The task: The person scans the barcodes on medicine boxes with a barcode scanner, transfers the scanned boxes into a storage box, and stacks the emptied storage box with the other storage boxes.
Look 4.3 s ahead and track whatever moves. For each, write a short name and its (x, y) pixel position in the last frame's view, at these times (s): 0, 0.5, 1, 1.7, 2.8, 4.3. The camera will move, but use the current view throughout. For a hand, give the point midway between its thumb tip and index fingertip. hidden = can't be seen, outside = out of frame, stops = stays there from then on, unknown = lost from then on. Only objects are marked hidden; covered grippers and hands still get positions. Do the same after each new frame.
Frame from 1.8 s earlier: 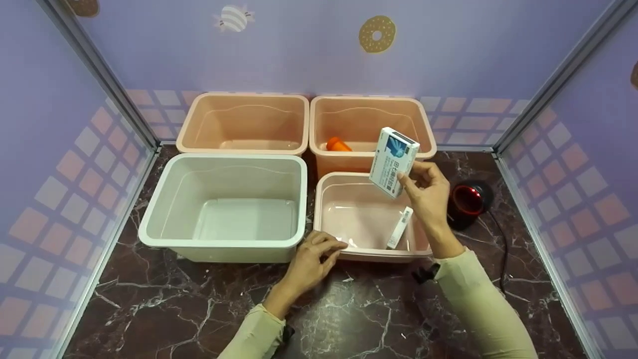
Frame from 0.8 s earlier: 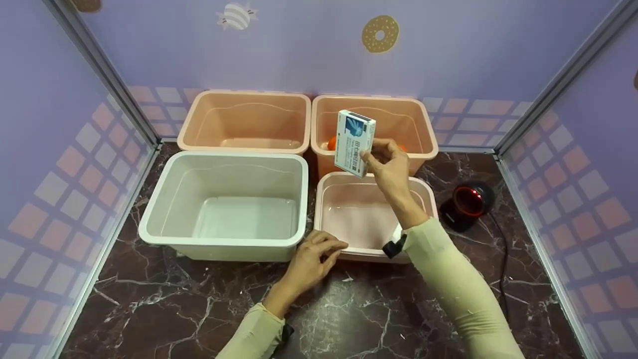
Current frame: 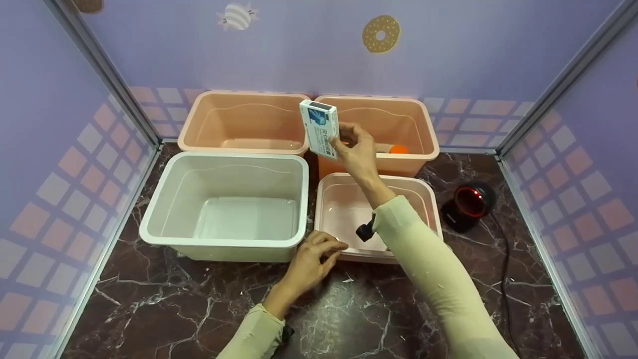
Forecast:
white and blue medicine box: (320, 129) (306, 125) (285, 126) (276, 132) hidden hidden
right hand: (329, 129) (315, 125) (297, 125) (285, 130) (287, 134) (331, 154)

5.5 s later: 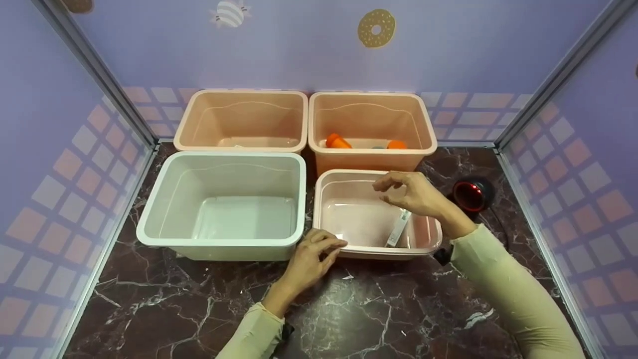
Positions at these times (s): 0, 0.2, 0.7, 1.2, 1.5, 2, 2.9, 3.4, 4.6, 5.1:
white and green medicine box: (399, 227) (399, 227) (399, 227) (397, 230) (396, 231) (395, 233) (380, 216) (388, 203) (433, 193) (443, 196)
right hand: (374, 190) (379, 195) (389, 211) (394, 222) (394, 226) (395, 225) (389, 208) (402, 194) (443, 181) (454, 184)

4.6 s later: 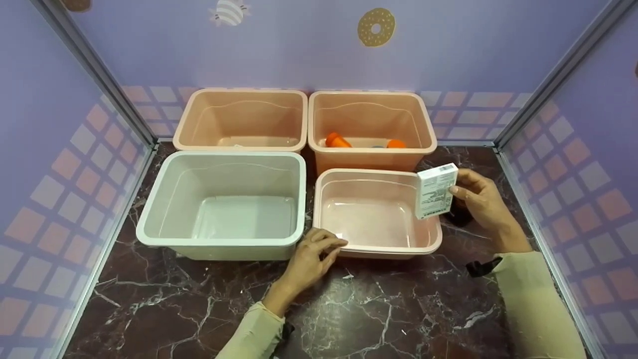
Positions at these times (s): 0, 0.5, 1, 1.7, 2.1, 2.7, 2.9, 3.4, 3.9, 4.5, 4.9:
white and green medicine box: (436, 191) (446, 193) (459, 196) (467, 208) (462, 214) (456, 224) (454, 226) (453, 228) (460, 217) (465, 198) (447, 188)
right hand: (443, 180) (454, 183) (470, 185) (477, 196) (471, 203) (463, 212) (462, 214) (461, 216) (470, 205) (474, 185) (457, 175)

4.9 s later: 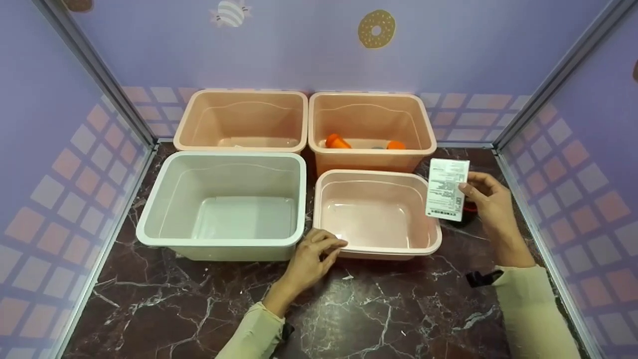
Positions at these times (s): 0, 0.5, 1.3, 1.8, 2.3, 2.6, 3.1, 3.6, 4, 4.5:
white and green medicine box: (447, 189) (417, 180) (372, 157) (348, 142) (324, 131) (308, 128) (287, 127) (269, 129) (264, 133) (253, 142)
right hand: (457, 176) (427, 167) (381, 145) (357, 132) (334, 126) (318, 123) (297, 123) (281, 124) (274, 127) (273, 132)

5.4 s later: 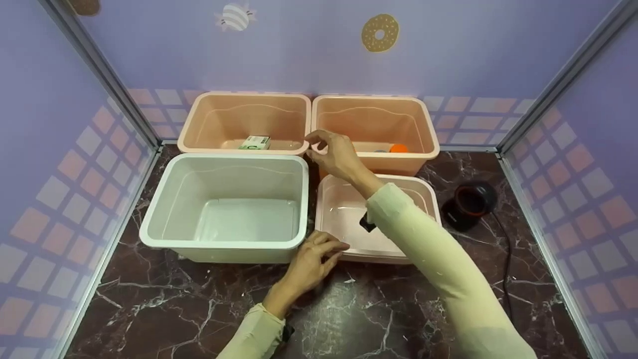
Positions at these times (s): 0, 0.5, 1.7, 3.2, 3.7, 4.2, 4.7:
small pale pink storage box: (378, 217) (378, 217) (378, 217) (380, 218) (386, 217) (390, 209) (376, 194)
left hand: (342, 246) (342, 246) (342, 246) (344, 249) (348, 251) (347, 244) (326, 231)
right hand: (304, 142) (331, 152) (403, 177) (429, 191) (438, 185) (446, 171) (439, 151)

